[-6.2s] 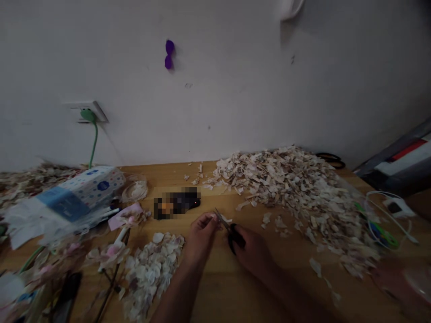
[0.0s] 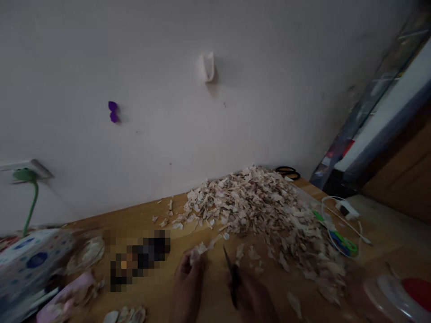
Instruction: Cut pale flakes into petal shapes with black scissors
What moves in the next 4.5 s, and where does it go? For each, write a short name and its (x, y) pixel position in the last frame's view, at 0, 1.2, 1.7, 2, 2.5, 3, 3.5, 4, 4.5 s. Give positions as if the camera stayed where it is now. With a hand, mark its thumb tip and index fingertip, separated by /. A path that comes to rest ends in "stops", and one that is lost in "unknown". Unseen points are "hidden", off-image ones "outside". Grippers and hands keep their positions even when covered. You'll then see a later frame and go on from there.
small pale flake: (197, 253) (184, 249) (183, 251) (189, 253) (193, 254) (190, 252) (189, 254) (192, 255) (192, 252)
left hand: (202, 256)/(200, 255) (185, 251)/(183, 252) (184, 253)/(185, 251) (189, 254)/(191, 254) (195, 255)/(199, 260) (191, 253)/(192, 253) (190, 256)/(192, 257) (195, 258)/(199, 258) (194, 256)/(196, 253)

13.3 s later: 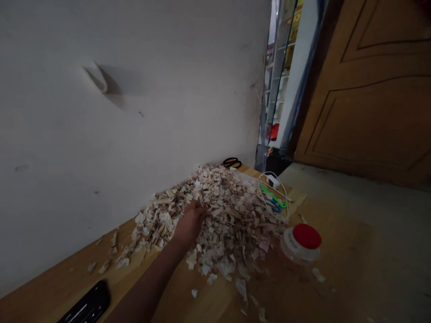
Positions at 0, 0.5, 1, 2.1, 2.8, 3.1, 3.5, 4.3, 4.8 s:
black-handled scissors: hidden hidden hidden (167, 302) (173, 284) (161, 285) (219, 236) outside (164, 294)
small pale flake: hidden (192, 223) (164, 259) (154, 317) hidden hidden hidden hidden hidden
left hand: (207, 212)/(209, 218) (198, 222)/(196, 228) (164, 262)/(163, 260) outside unknown

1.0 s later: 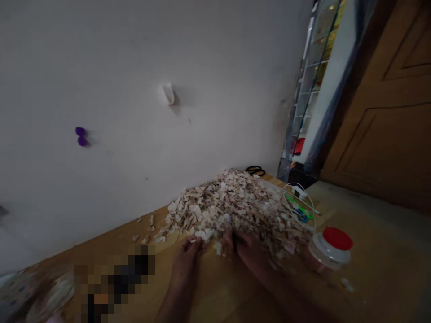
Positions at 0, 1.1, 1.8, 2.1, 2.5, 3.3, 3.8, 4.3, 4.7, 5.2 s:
black-handled scissors: hidden (205, 267) (213, 252) (201, 253) (253, 222) (197, 286) (201, 262) (200, 261) (204, 255) (216, 243)
small pale flake: (201, 236) (195, 274) hidden hidden hidden hidden hidden hidden hidden hidden
small pale flake: hidden hidden hidden hidden hidden hidden (184, 252) (192, 264) (195, 269) (178, 268)
left hand: (202, 237)/(198, 237) (197, 279)/(199, 289) unknown

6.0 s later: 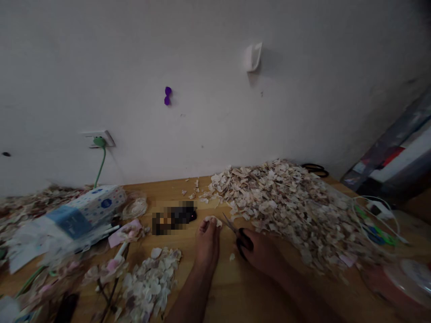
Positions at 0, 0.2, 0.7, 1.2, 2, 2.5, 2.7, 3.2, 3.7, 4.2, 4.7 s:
small pale flake: (213, 221) (214, 221) (217, 222) (217, 218) (218, 219) (220, 219) (220, 219) (220, 218) (222, 223) stops
left hand: (215, 219)/(212, 219) (215, 220)/(213, 219) (216, 219)/(216, 218) (222, 221)/(219, 218) (222, 222)/(219, 220) (223, 223)/(221, 225) (222, 223)/(220, 225) (223, 223)/(223, 225) (225, 224)/(224, 226) stops

